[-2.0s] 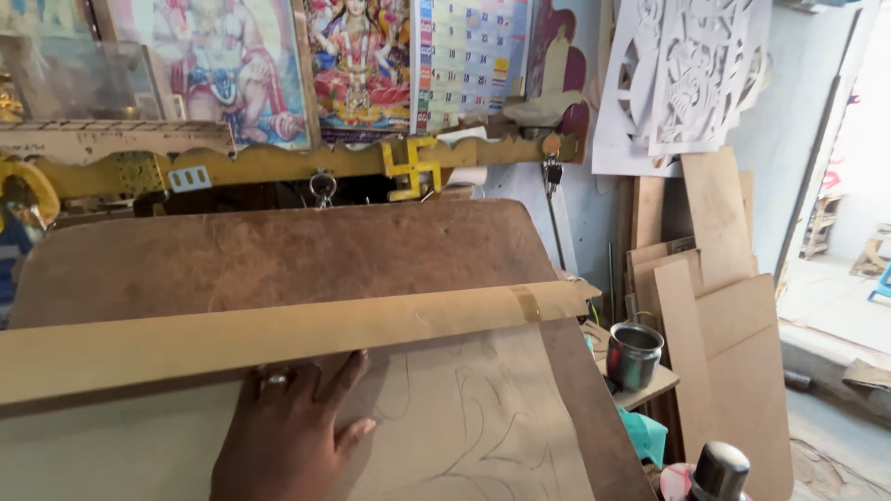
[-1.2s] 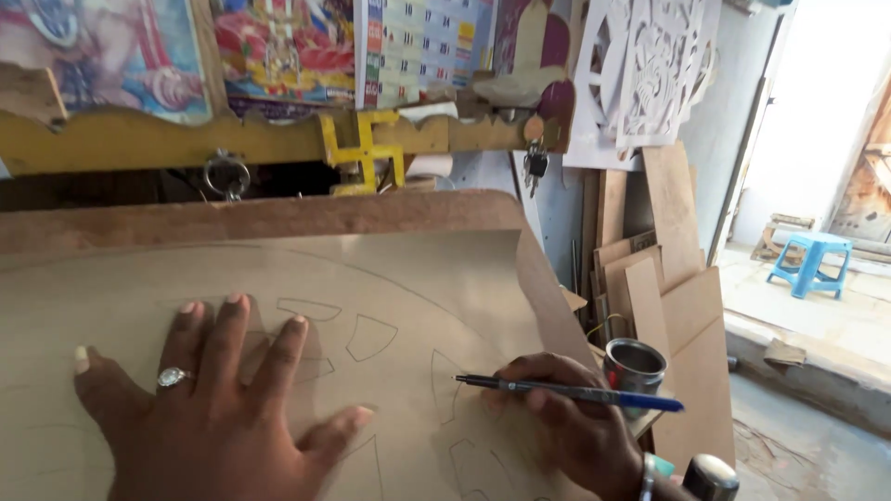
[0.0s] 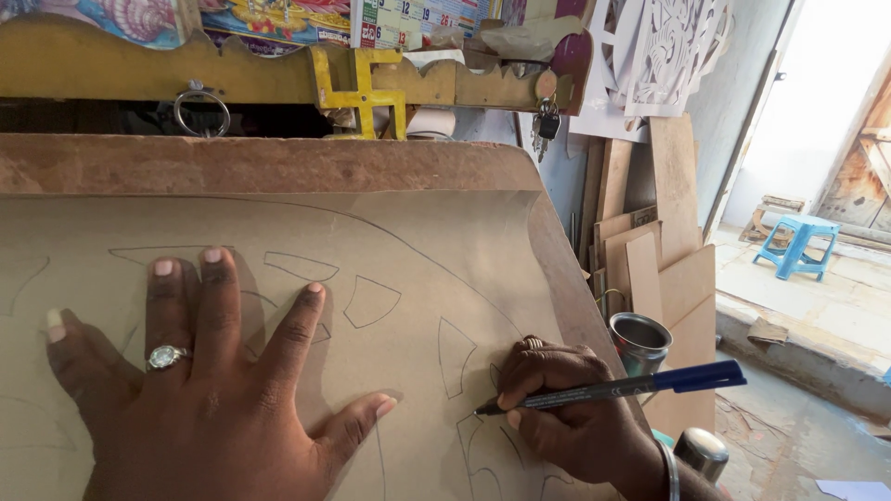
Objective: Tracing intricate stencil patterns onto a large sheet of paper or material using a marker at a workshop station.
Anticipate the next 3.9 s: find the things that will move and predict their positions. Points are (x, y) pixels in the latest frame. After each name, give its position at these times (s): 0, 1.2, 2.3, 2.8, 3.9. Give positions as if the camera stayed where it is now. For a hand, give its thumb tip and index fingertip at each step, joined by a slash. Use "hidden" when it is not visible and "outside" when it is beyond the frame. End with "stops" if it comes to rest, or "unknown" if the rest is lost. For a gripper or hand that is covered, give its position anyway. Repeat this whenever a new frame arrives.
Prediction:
right hand: (510, 420)/(512, 407) (509, 411)/(506, 400) (501, 402)/(502, 392) (503, 402)/(500, 390) (515, 415)/(514, 403)

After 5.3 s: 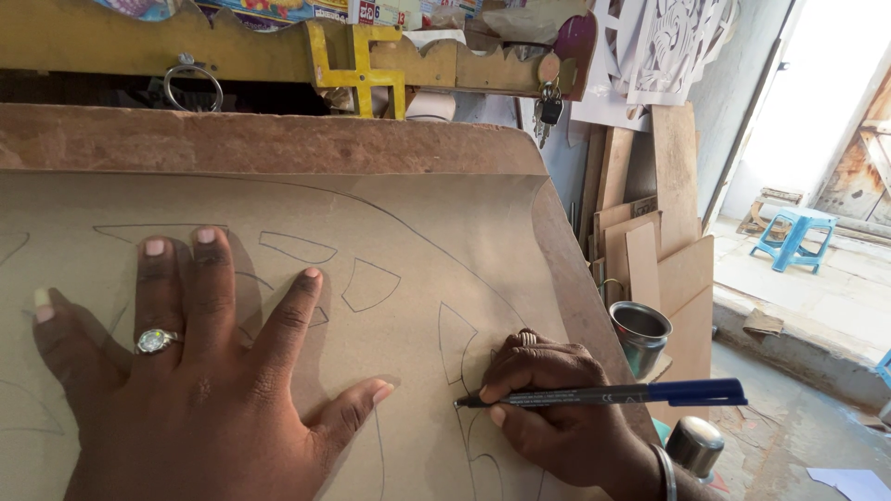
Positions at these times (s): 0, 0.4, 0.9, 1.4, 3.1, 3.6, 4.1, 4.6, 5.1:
blue-capped marker pen: (601, 395) (600, 395) (600, 395) (604, 394) hidden (634, 383) (638, 375) stops
left hand: (372, 401)/(302, 270) (371, 400)/(301, 266) (372, 392)/(296, 273) (373, 392)/(296, 274) (363, 383)/(292, 271) (361, 397)/(294, 285) (360, 400)/(290, 285) stops

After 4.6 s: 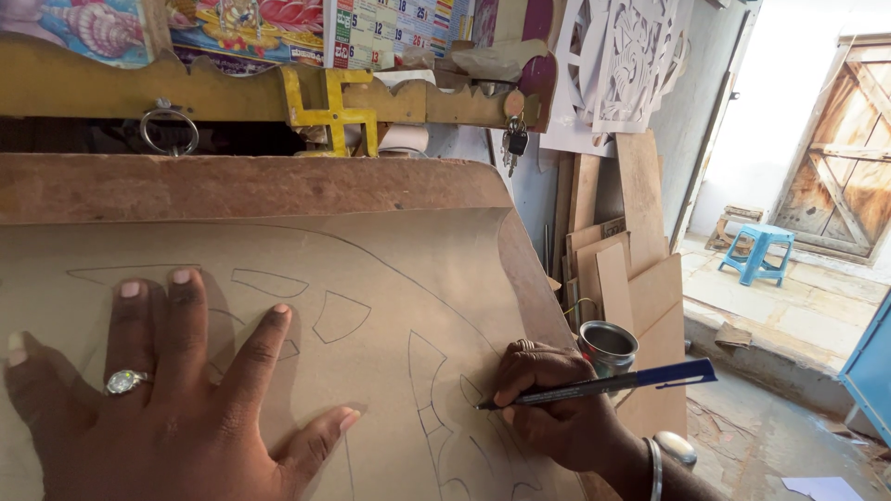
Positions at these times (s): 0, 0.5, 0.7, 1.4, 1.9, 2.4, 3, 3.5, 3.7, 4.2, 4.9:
blue-capped marker pen: (597, 387) (599, 387) (601, 384) (602, 383) (598, 385) (606, 381) (606, 382) (609, 379) (609, 378) (606, 379) (594, 445)
right hand: (511, 412)/(508, 403) (510, 412)/(510, 405) (511, 412)/(512, 405) (511, 414)/(516, 412) (510, 411)/(506, 402) (518, 396)/(515, 395) (516, 395)/(517, 397) (514, 404)/(522, 401) (514, 406)/(524, 402) (518, 398)/(517, 397) (483, 451)/(494, 447)

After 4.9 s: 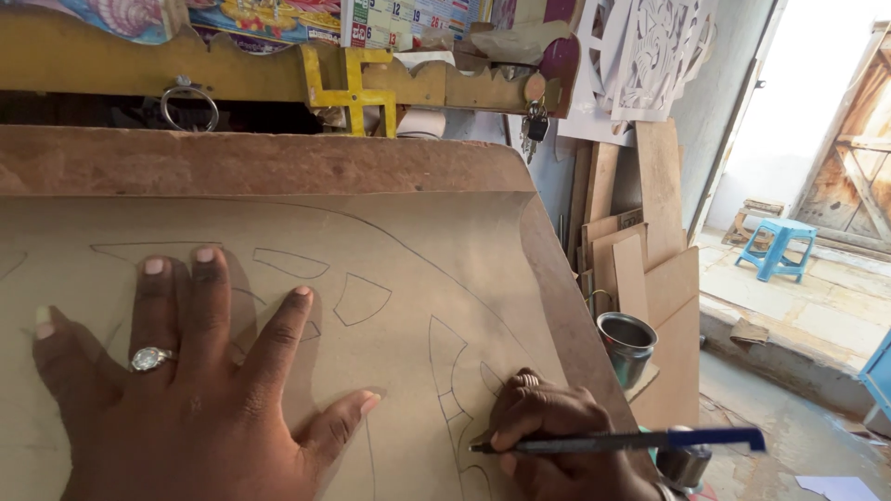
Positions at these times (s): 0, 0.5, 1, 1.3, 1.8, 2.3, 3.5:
blue-capped marker pen: (617, 443) (623, 421) (612, 405) (608, 409) (612, 409) stops
right hand: (501, 444)/(512, 440) (504, 424)/(514, 418) (509, 425)/(513, 417) (505, 429)/(506, 419) (502, 423)/(511, 421) (512, 423)/(518, 422) (511, 423)/(514, 422)

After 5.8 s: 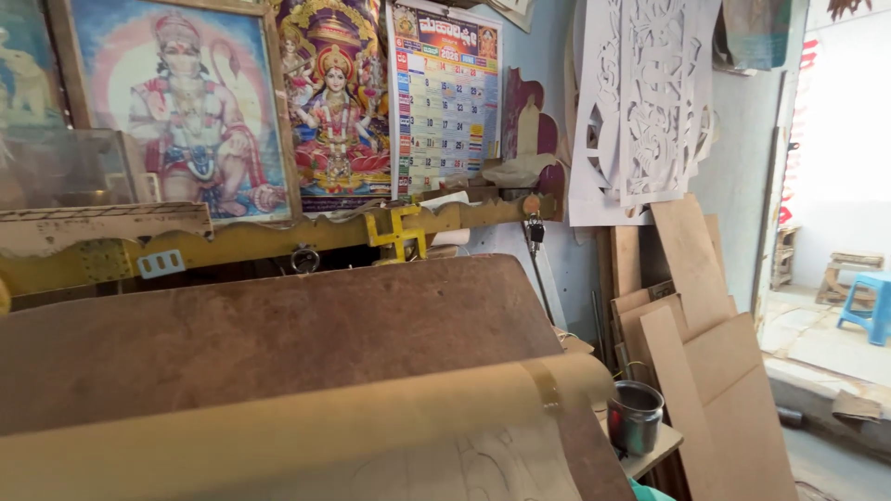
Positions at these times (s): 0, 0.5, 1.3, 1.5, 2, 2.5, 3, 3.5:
large brown paper sheet with traced patterns: hidden hidden outside outside outside (356, 426) (382, 494) (357, 459)
blue-capped marker pen: hidden hidden (536, 490) (529, 476) (614, 413) (701, 374) outside (683, 453)

